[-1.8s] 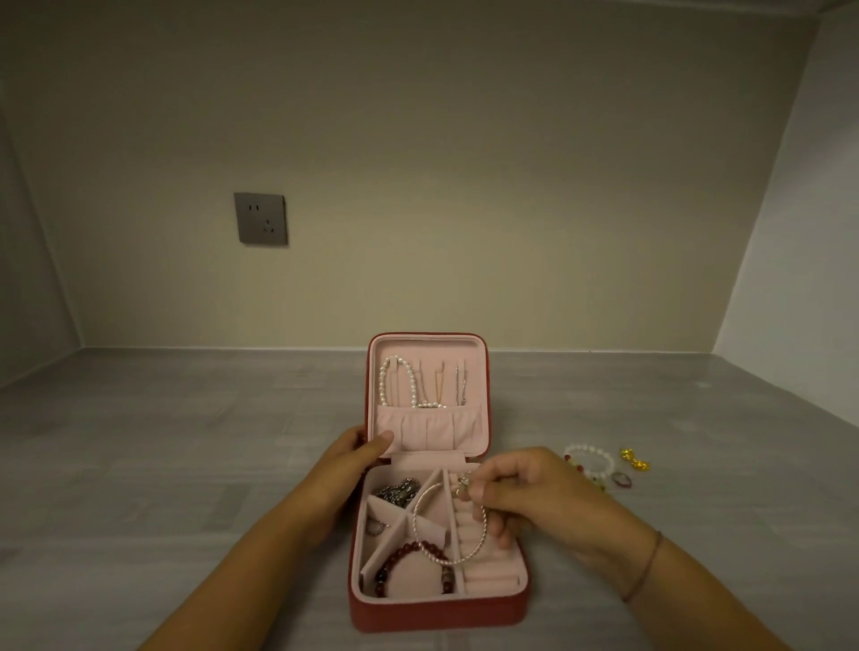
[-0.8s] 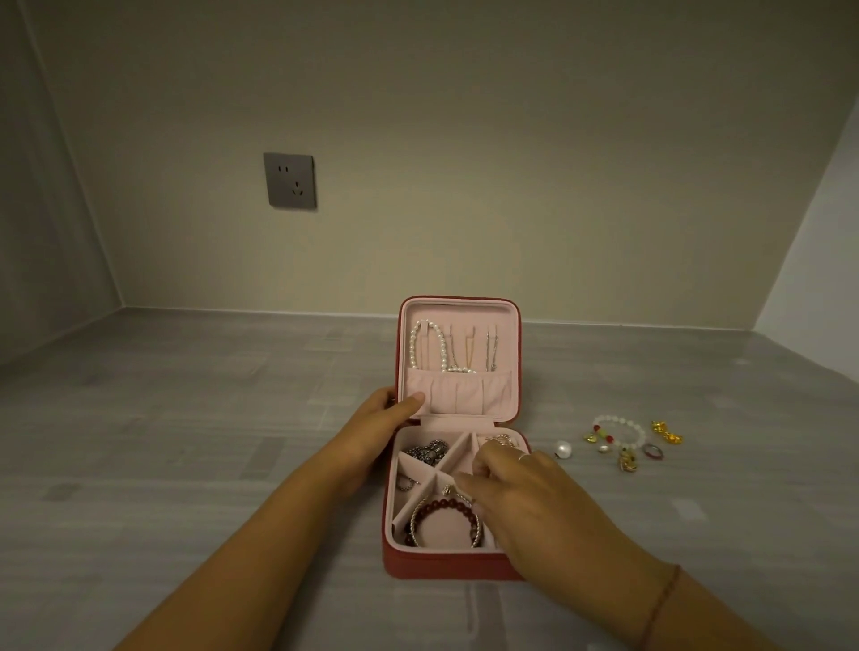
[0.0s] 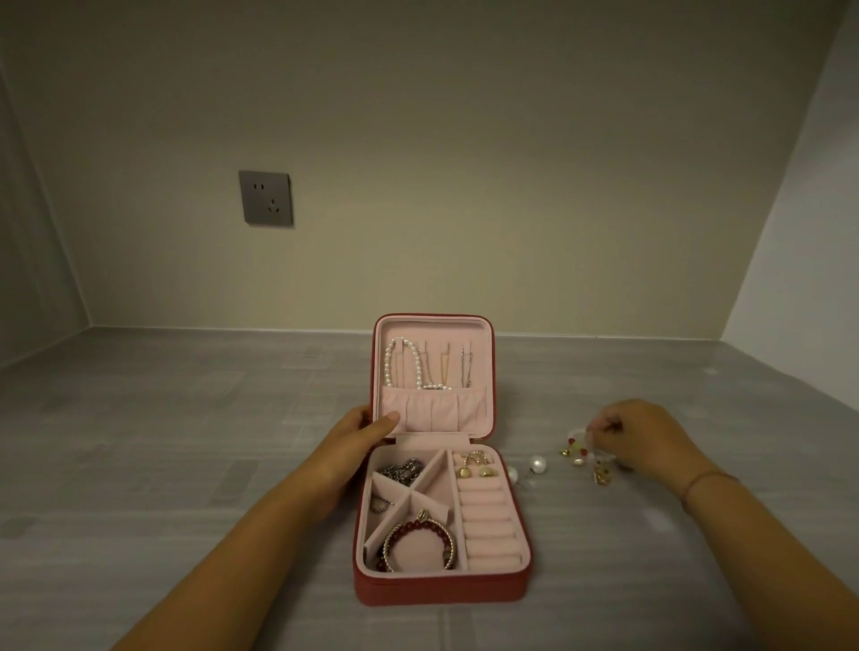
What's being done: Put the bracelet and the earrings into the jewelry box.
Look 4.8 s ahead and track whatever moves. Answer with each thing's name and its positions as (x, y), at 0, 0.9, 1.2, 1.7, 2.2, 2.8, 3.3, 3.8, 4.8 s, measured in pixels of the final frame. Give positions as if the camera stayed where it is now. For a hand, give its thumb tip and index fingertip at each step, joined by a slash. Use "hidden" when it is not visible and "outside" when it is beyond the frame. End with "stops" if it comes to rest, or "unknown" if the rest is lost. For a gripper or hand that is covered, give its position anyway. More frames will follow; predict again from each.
white bead bracelet with red and green beads: (591, 443) (561, 420) (450, 491) (419, 547) (420, 552) (425, 545) stops
large pearl earring: (513, 474) (513, 474) (513, 474) (513, 474) (513, 474) (511, 469) (479, 456) (468, 473) (468, 482)
right hand: (591, 438)/(587, 445) (577, 400)/(574, 404) (469, 452)/(463, 451) (423, 552)/(412, 545) (407, 551)/(405, 545) (504, 474)/(499, 456) (475, 472)/(471, 446) (466, 481)/(463, 459) (558, 440)/(552, 423)

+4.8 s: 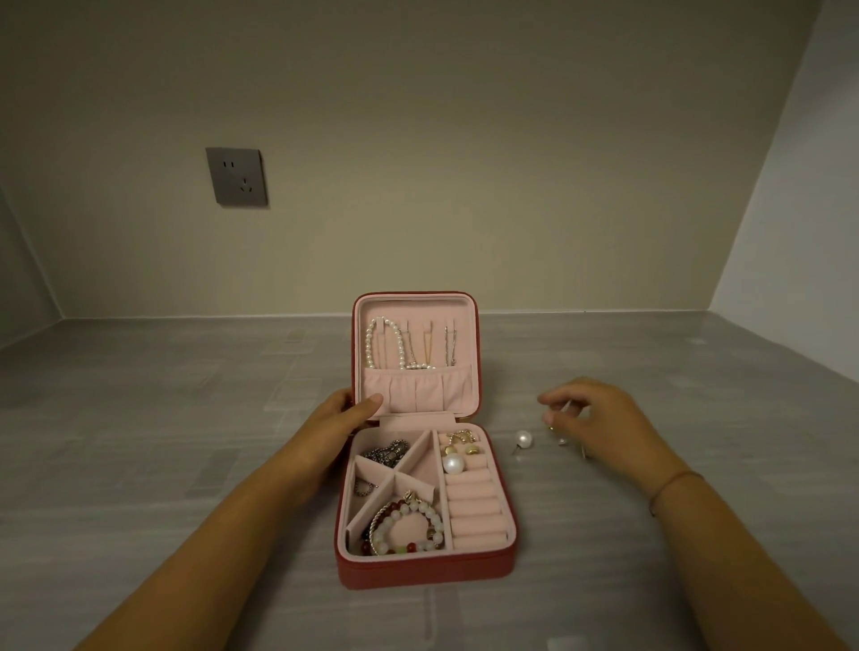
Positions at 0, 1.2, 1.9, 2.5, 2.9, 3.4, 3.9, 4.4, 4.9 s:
large pearl earring: (523, 439) (476, 462) stops
small gold and pearl earring: hidden hidden (552, 424) (463, 467) hidden hidden hidden hidden (456, 490)
right hand: (545, 416)/(539, 399) (474, 462)/(464, 446) (552, 424)/(548, 426) (467, 465)/(452, 458) (460, 457)/(439, 442) (404, 459)/(396, 453) (405, 459)/(405, 461) (451, 469)/(459, 472) (459, 466)/(453, 459)

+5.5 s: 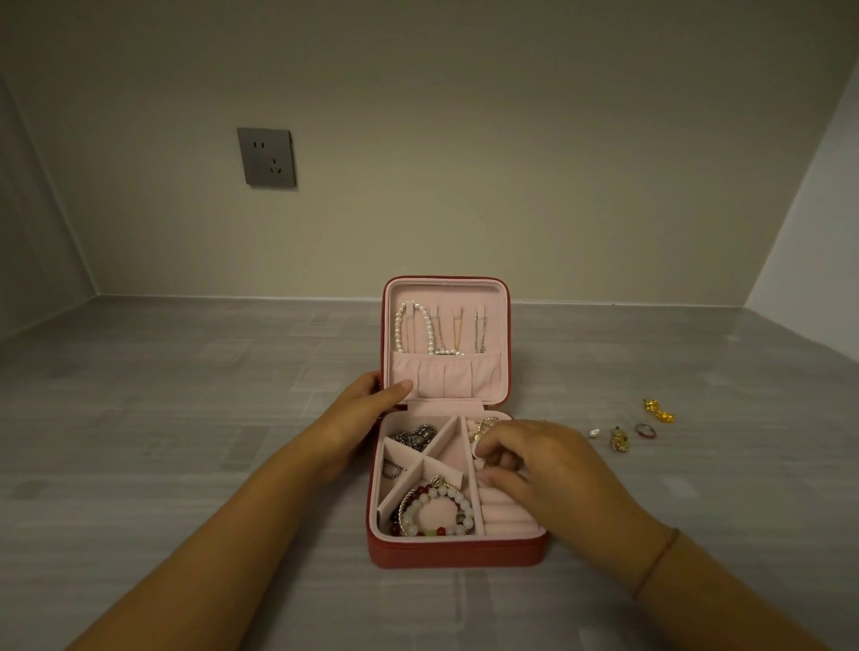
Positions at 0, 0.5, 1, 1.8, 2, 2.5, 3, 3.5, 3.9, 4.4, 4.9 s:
small gold and pearl earring: (595, 432) (595, 432) (595, 432) (505, 463) stops
gold crisscross ring: (617, 439) (617, 439) (617, 439) (617, 439) (617, 439) (617, 439) (615, 440) (613, 441) (596, 436) (507, 516) (490, 512)
right hand: (477, 477)/(474, 460) (477, 482)/(483, 476) (592, 425)/(589, 408) (497, 473)/(504, 464) (504, 463)/(511, 463) (507, 486)/(510, 485) (612, 442)/(606, 422) (613, 446)/(614, 449) (600, 434)/(589, 437) (504, 512)/(501, 510) (490, 500)/(486, 496)

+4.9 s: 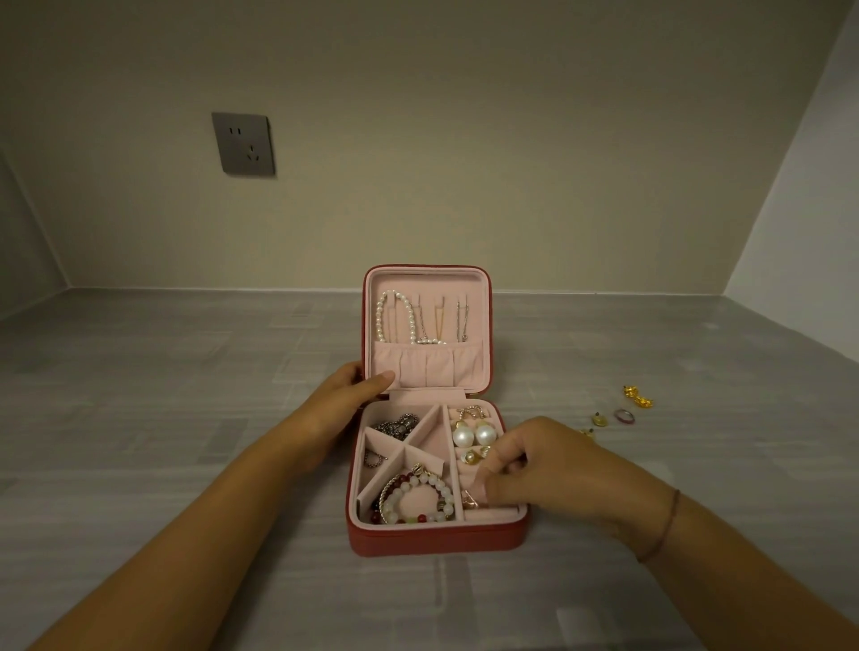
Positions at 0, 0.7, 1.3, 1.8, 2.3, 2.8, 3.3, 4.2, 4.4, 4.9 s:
silver ring with purple band: (624, 416) (624, 416) (622, 414) (581, 417) (499, 498) (500, 500) stops
round black and gold earring: (588, 432) (588, 432) (588, 432) (588, 432) (588, 432) (588, 432) (595, 433) (601, 434) (571, 443) (481, 470)
right hand: (469, 486)/(466, 483) (498, 464)/(499, 454) (617, 414)/(618, 406) (586, 418)/(590, 405) (488, 501)/(488, 490) (496, 499)/(500, 493) (570, 437)/(570, 420) (599, 423)/(618, 437) (586, 431)/(592, 440) (477, 461)/(472, 463)

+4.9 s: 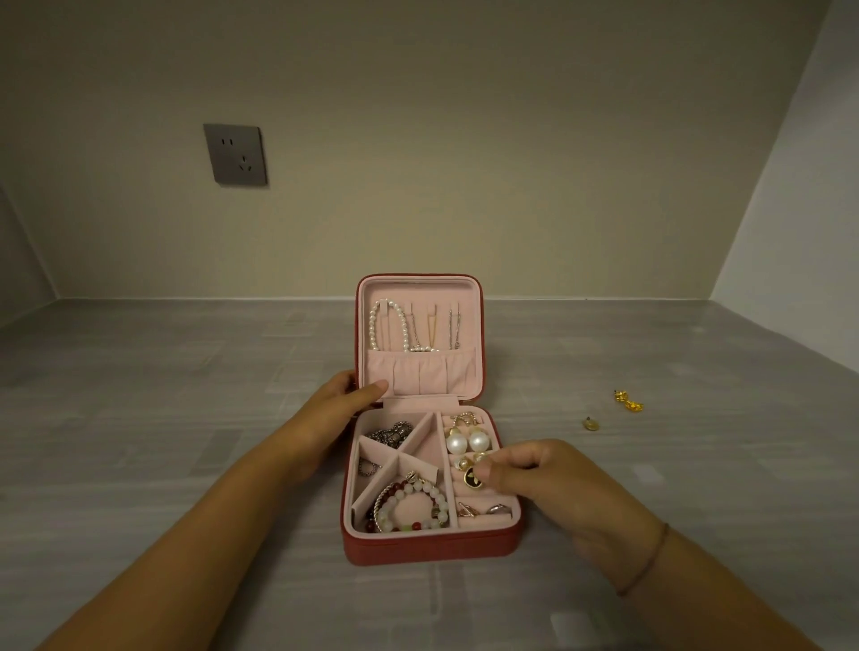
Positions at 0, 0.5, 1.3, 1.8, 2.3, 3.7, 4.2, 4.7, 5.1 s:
round black and gold earring: (591, 424) (591, 424) (589, 417) (551, 432) (503, 450) (509, 458) (482, 477) stops
amber yellow earring: (621, 396) (621, 396) (621, 396) (621, 396) (621, 396) (621, 396) (621, 396) (586, 415) (552, 433)
right hand: (470, 468)/(465, 470) (457, 465)/(471, 475) (583, 426)/(584, 413) (579, 410)/(577, 417) (497, 452)/(503, 446) (515, 456)/(507, 454) (475, 476)/(483, 465) (608, 389)/(616, 374) (603, 393)/(605, 379)

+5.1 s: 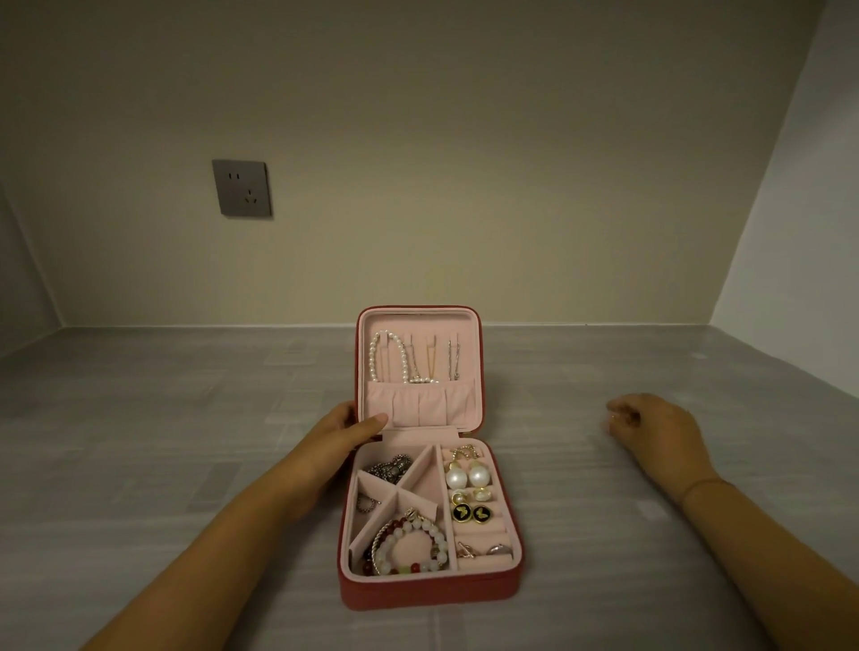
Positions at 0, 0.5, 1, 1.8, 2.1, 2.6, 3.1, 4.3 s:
amber yellow earring: (550, 471) (499, 501) (467, 522) (460, 526) (464, 529) (460, 533) hidden (465, 532)
amber yellow earring: (631, 447) (631, 447) (631, 447) (631, 447) (631, 447) (631, 447) (631, 447) (516, 498)
right hand: (605, 423)/(607, 409) (494, 514)/(481, 489) (460, 531)/(463, 522) (453, 527)/(460, 528) (463, 537)/(460, 520) (462, 524)/(457, 522) (456, 536)/(449, 523) (515, 502)/(508, 496)

